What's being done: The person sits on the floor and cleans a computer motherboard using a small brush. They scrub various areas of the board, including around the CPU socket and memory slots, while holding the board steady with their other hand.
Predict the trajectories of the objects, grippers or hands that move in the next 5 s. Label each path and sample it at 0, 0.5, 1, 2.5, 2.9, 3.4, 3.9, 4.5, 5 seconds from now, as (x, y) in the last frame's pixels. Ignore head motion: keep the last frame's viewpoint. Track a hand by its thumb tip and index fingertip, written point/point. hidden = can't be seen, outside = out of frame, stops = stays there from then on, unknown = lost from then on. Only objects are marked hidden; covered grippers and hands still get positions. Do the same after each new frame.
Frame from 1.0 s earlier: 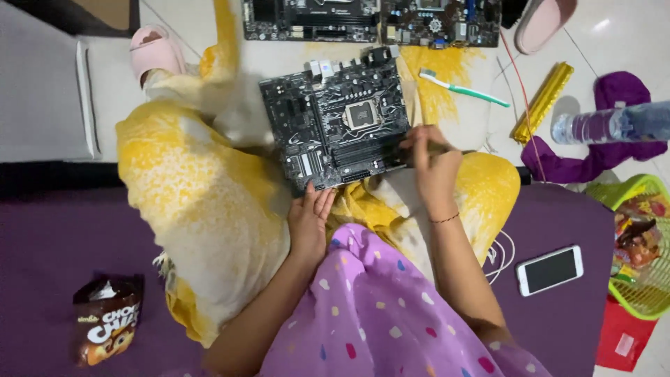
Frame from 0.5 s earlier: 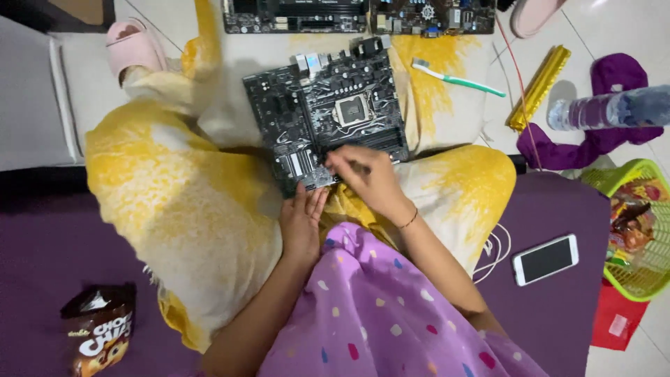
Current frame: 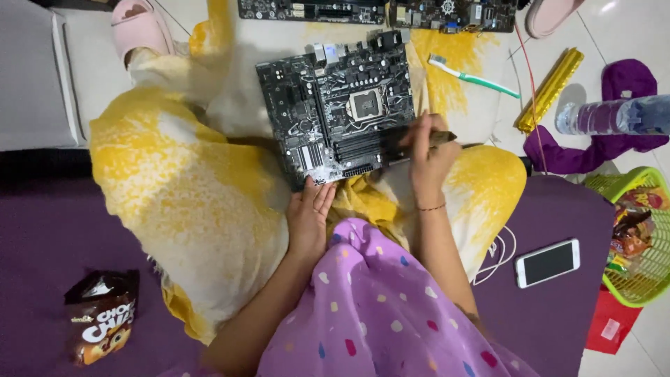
small brown-handled cleaning brush: (421, 139) (386, 167) (375, 190) (400, 109) (359, 135) (393, 99) (398, 103) (411, 92) (404, 97)
left hand: (309, 182)/(314, 189) (309, 182)/(317, 187) (313, 183)/(316, 187) (323, 180)/(322, 179) stops
right hand: (427, 115)/(408, 130) (371, 165)/(369, 163) (357, 189)/(355, 191) (385, 101)/(379, 122) (347, 139)/(344, 143) (378, 90)/(377, 97) (393, 86)/(385, 102) (399, 78)/(386, 90) (387, 93)/(387, 117)

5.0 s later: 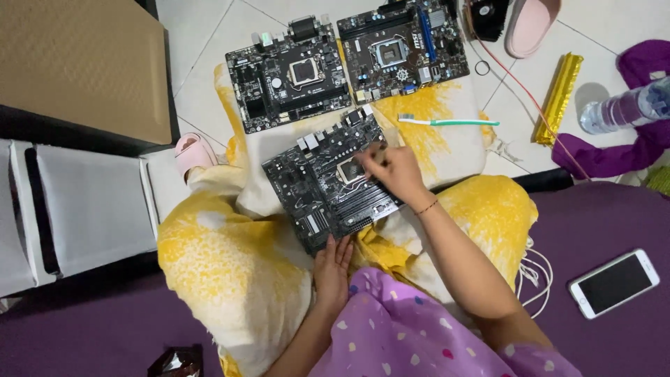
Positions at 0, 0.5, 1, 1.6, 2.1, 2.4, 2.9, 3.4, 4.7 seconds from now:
small brown-handled cleaning brush: (375, 157) (410, 128) (394, 130) (372, 150) (382, 144) (382, 144) (384, 150) (404, 134) (366, 165)
left hand: (329, 241)/(331, 237) (329, 242)/(332, 239) (330, 239)/(333, 239) (329, 239)/(332, 250) (330, 239)/(334, 249) (330, 239)/(333, 250) (330, 239)/(332, 250) (330, 239)/(333, 249) (330, 240)/(332, 236)
right hand: (359, 158)/(367, 176) (396, 115)/(390, 123) (378, 129)/(380, 128) (356, 149)/(365, 147) (368, 139)/(370, 144) (369, 139)/(369, 144) (366, 143)/(367, 146) (391, 123)/(392, 138) (351, 161)/(355, 166)

